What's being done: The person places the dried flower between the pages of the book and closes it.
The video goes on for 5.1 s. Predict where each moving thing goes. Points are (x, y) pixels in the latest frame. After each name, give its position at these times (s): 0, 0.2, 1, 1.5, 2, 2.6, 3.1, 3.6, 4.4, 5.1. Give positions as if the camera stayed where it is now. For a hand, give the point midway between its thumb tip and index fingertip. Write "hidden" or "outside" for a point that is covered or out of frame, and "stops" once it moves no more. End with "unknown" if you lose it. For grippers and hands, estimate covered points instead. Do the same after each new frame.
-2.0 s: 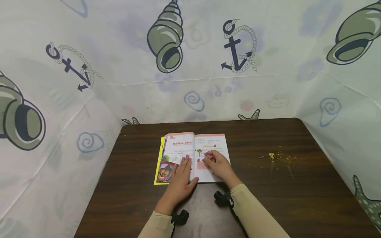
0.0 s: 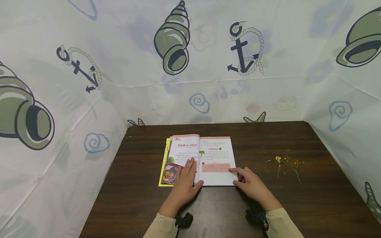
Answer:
right hand: (225, 176) (226, 176) (227, 176) (226, 175) (224, 172) (228, 167) (226, 173) (220, 167) (207, 180) (203, 186)

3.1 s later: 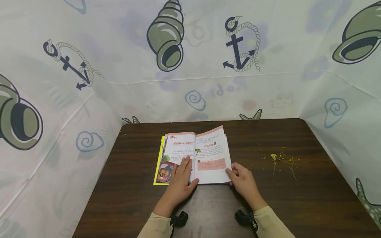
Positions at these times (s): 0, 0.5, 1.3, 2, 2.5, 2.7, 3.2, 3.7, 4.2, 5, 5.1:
right hand: (222, 171) (216, 165) (202, 179) (199, 185) (199, 184) (199, 185) (200, 185) (200, 185) (200, 185) (209, 177) (215, 173)

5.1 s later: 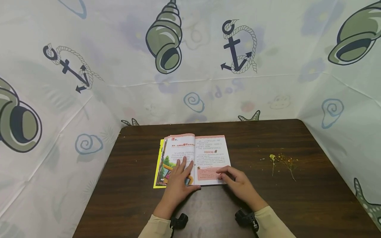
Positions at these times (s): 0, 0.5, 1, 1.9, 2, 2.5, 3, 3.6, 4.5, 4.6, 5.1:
yellow dried flower: (273, 158) (273, 158) (273, 158) (266, 156) (262, 157) (259, 161) (259, 162) (262, 157) (254, 162) (255, 164) (245, 158)
right hand: (214, 173) (250, 158) (272, 161) (265, 163) (265, 163) (263, 164) (262, 165) (263, 162) (257, 162) (257, 163) (246, 159)

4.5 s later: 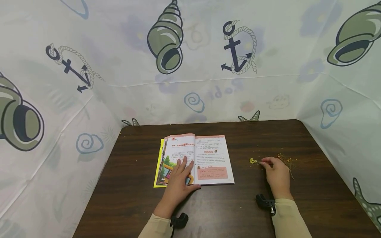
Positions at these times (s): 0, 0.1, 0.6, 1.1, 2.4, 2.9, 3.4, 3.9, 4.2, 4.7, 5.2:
yellow dried flower: (254, 161) (254, 163) (245, 158) hidden (196, 156) stops
right hand: (257, 161) (257, 163) (245, 158) unknown

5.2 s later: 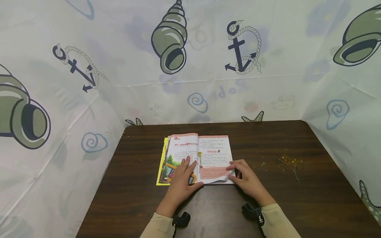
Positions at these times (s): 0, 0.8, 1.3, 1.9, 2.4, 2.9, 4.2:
right hand: (222, 173) (226, 166) (226, 170) (223, 167) (214, 165) (205, 175) (203, 181)

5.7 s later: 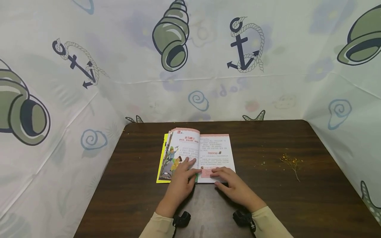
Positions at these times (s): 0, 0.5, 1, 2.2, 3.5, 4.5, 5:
branched orange dried flower sprig: (293, 163) (293, 163) (293, 163) (285, 162) (290, 153) (271, 146) (237, 148)
right hand: (208, 179) (222, 170) (251, 161) (291, 170) (288, 162) (264, 159) (237, 163)

